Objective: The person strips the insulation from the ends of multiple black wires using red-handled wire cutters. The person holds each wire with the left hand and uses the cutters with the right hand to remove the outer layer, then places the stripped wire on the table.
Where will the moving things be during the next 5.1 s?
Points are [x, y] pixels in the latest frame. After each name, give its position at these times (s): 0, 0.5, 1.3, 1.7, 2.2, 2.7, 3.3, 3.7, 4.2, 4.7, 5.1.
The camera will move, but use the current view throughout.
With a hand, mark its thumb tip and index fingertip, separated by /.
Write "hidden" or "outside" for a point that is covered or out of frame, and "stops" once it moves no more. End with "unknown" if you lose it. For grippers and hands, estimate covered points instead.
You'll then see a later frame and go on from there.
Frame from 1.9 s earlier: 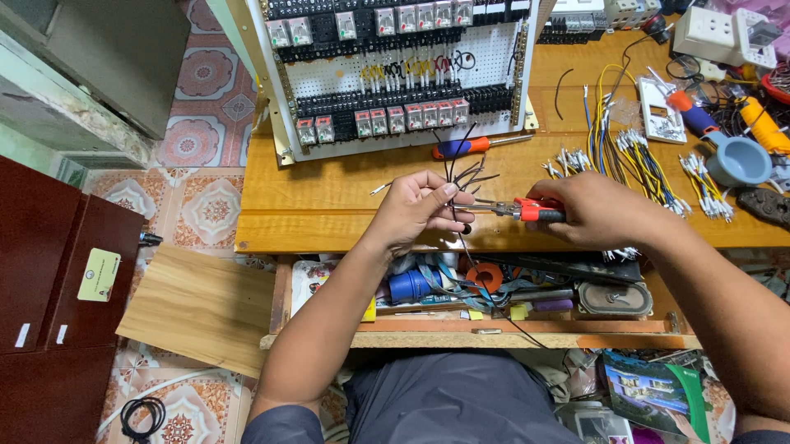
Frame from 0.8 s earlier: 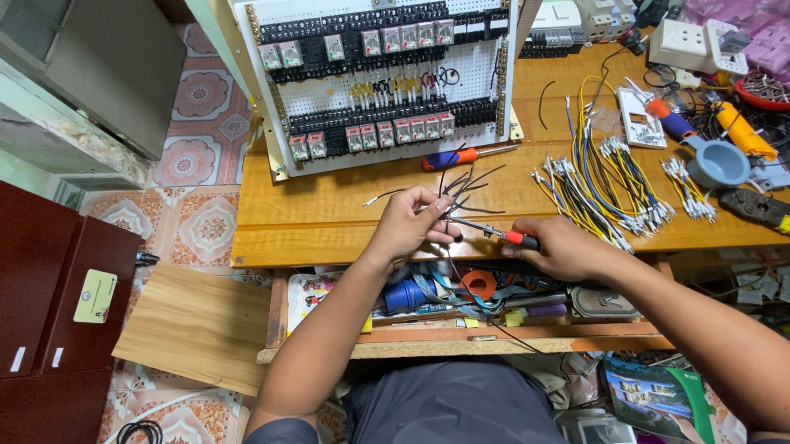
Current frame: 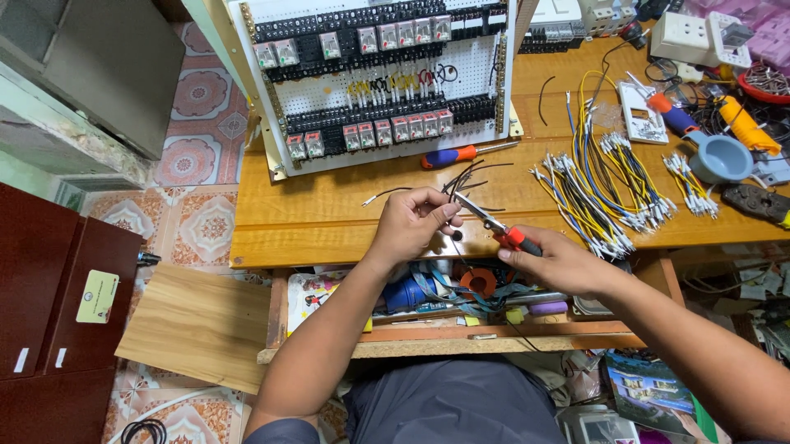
red-handled wire cutters: [499, 228] [499, 233] [492, 157] [537, 145] [553, 139] [567, 139] [561, 141] [497, 165] [490, 117] [470, 145] [467, 149]
long black wire: [476, 294] [472, 295] [469, 285] [470, 279] [472, 277] [480, 278] [478, 278] [474, 268] [468, 263] [454, 267] [455, 267]
short black wire: [456, 185] [457, 189] [444, 177] [466, 201] [477, 200] [476, 198] [473, 200] [447, 212] [442, 187] [439, 193] [437, 194]
left hand: [457, 204]/[456, 207] [460, 215]/[461, 217] [453, 204]/[452, 212] [463, 219]/[457, 225] [467, 224]/[462, 226] [471, 232]/[467, 235] [473, 237]/[473, 223] [456, 189]/[462, 181] [451, 155]/[451, 146] [444, 167]/[444, 158] [443, 166]/[441, 159]
right hand: [500, 250]/[509, 262] [498, 256]/[506, 262] [449, 201]/[457, 184] [474, 181]/[488, 158] [490, 177]/[505, 157] [498, 178]/[516, 154] [497, 178]/[513, 157] [462, 184]/[471, 165] [446, 139]/[465, 117] [451, 155]/[458, 137] [445, 153]/[454, 141]

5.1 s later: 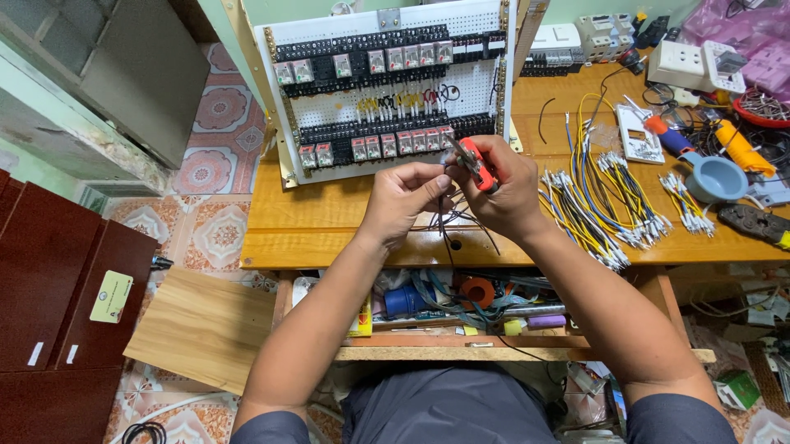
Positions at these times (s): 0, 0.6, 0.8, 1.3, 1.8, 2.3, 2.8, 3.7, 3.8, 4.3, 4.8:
red-handled wire cutters: [469, 160] [470, 149] [468, 142] [487, 101] [480, 88] [466, 99] [526, 170] [499, 228] stops
long black wire: [456, 271] [450, 273] [451, 271] [472, 258] [457, 255] [458, 255] [454, 263] [457, 268] stops
short black wire: [441, 202] [440, 211] [443, 209] [461, 166] [458, 164] [452, 164] [440, 165] [441, 169] [443, 170] [450, 171] [453, 172]
left hand: [447, 176]/[445, 170] [458, 188]/[454, 177] [458, 185]/[455, 178] [461, 191]/[466, 199] [457, 190]/[462, 195] [451, 193]/[450, 203] [437, 193]/[438, 201] [445, 195]/[446, 205] [445, 195]/[446, 205] [453, 196]/[453, 206] [456, 197]/[455, 209]
right hand: [449, 164]/[457, 153] [461, 173]/[462, 152] [466, 168]/[463, 148] [482, 136]/[478, 118] [480, 126]/[477, 105] [470, 133]/[470, 115] [543, 200]/[545, 195] [536, 246]/[514, 226] [534, 247]/[516, 228] [534, 247]/[518, 225] [536, 247]/[516, 221]

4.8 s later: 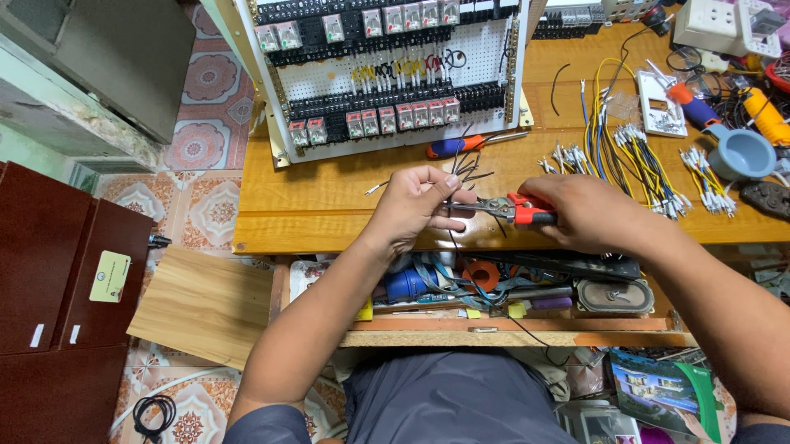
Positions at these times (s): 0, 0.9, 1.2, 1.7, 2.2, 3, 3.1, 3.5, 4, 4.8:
red-handled wire cutters: [509, 208] [495, 174] [539, 162] [556, 155] [541, 164] [580, 158] [590, 158] [599, 151] [582, 159] [577, 170]
long black wire: [463, 259] [488, 292] [509, 295] [513, 294] [491, 274] [494, 286] [494, 287] [484, 295] stops
short black wire: [457, 150] [443, 144] [434, 166] [445, 166] [477, 187] [511, 188] [512, 190] [508, 201] [496, 204] [492, 201]
left hand: [459, 178]/[458, 192] [447, 162]/[448, 170] [429, 173]/[432, 170] [440, 171]/[444, 165] [495, 195]/[494, 184] [497, 220]/[500, 216] [499, 222]/[500, 223] [489, 221]/[492, 225] [482, 222]/[491, 218] [490, 212]/[494, 206]
right hand: [544, 230]/[524, 203] [460, 220]/[469, 198] [500, 219]/[505, 191] [505, 208]/[513, 183] [491, 215]/[500, 192] [514, 190]/[530, 169] [516, 186]/[533, 168] [529, 181]/[544, 161] [514, 190]/[527, 173] [510, 195]/[525, 174]

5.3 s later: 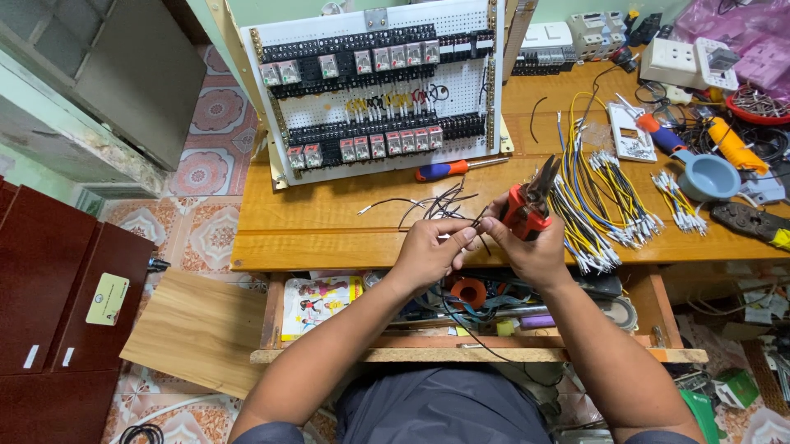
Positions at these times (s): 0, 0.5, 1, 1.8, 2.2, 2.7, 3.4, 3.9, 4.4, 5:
red-handled wire cutters: [533, 201] [555, 181] [544, 190] [532, 213] [528, 213] [533, 215] [568, 178] [563, 94] [508, 51] [491, 55]
long black wire: [453, 317] [458, 318] [452, 318] [452, 319] [450, 318] [449, 317] [466, 306] [463, 299] [443, 290] [439, 282]
short black wire: [478, 222] [480, 223] [477, 228] [474, 225] [475, 225] [475, 225] [488, 219] [478, 184] [449, 163] [448, 164]
left hand: [471, 230]/[477, 221] [476, 235]/[483, 226] [473, 239]/[481, 229] [477, 231]/[481, 226] [476, 230]/[481, 225] [479, 234]/[484, 230] [478, 233]/[483, 232] [466, 213]/[474, 216] [445, 196]/[451, 194] [447, 198]/[449, 202]
right hand: [485, 222]/[496, 203] [497, 209]/[510, 188] [491, 215]/[501, 196] [488, 216]/[501, 203] [483, 217]/[493, 209] [479, 221]/[484, 216] [502, 201]/[517, 184] [493, 141]/[510, 118] [462, 109]/[471, 90] [455, 111]/[459, 98]

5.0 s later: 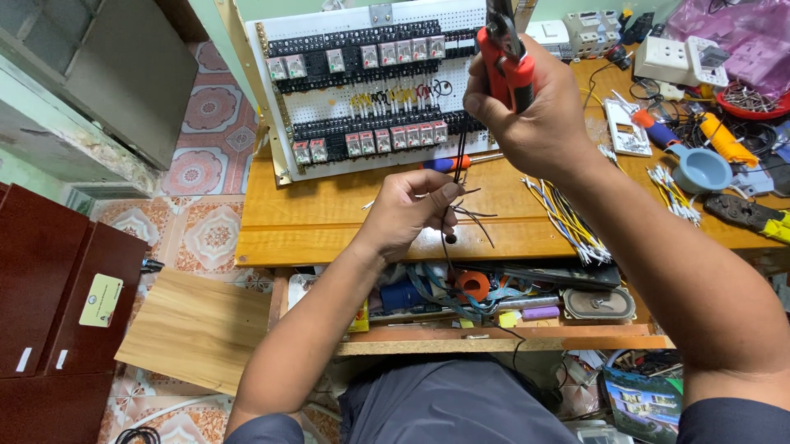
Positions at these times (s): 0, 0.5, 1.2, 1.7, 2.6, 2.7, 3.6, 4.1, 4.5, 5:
red-handled wire cutters: [505, 44] [517, 156] [500, 206] [498, 207] [483, 185] [481, 181] [547, 171] [578, 161] [573, 159] [563, 156]
long black wire: [451, 269] [460, 253] [465, 257] [465, 257] [474, 303] [469, 301] [481, 285] [477, 292] [474, 299] [468, 303]
short black wire: [459, 153] [430, 139] [439, 150] [444, 153] [430, 146] [427, 144] [484, 185] [492, 191] [495, 196] [498, 203]
left hand: [457, 188]/[458, 192] [435, 174]/[439, 173] [445, 182]/[447, 182] [445, 180]/[451, 185] [435, 173]/[438, 180] [433, 173]/[436, 180] [476, 208]/[475, 205] [486, 218]/[482, 214] [482, 232]/[483, 228] [478, 236]/[483, 229]
right hand: [468, 100]/[473, 87] [522, 187]/[532, 182] [513, 225]/[528, 221] [520, 225]/[522, 208] [455, 231]/[456, 219] [450, 231]/[451, 215] [490, 211]/[501, 199] [506, 195]/[524, 181] [507, 193]/[522, 176] [501, 202]/[514, 179]

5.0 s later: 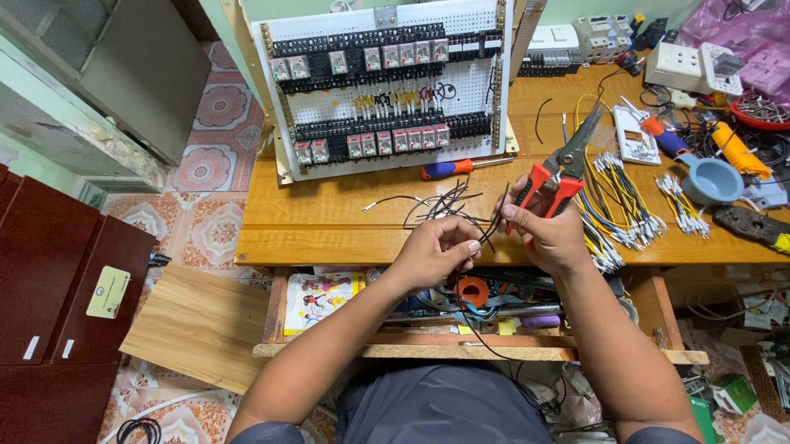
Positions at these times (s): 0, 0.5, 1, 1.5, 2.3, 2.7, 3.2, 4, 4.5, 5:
red-handled wire cutters: [564, 165] [557, 181] [589, 178] [572, 172] [551, 190] [544, 198] [539, 203] [526, 146] [467, 129] [460, 102]
long black wire: [464, 311] [462, 313] [471, 307] [467, 309] [467, 309] [468, 310] [468, 310] [479, 282] [464, 268] [461, 262]
short black wire: [497, 211] [492, 217] [501, 216] [494, 222] [487, 221] [487, 218] [486, 218] [490, 196] [459, 172] [456, 161]
left hand: [477, 243]/[482, 236] [486, 231]/[490, 225] [492, 234]/[496, 224] [486, 236]/[494, 221] [486, 225]/[491, 217] [487, 226]/[492, 219] [486, 229]/[492, 217] [485, 220]/[491, 216] [458, 201]/[458, 193] [456, 195]/[454, 204]
right hand: [501, 210]/[515, 187] [489, 216]/[505, 194] [512, 201]/[533, 185] [498, 207]/[518, 182] [495, 209]/[510, 189] [491, 211]/[504, 195] [488, 208]/[497, 201] [505, 167]/[507, 153] [477, 140]/[465, 123] [476, 124]/[468, 107]

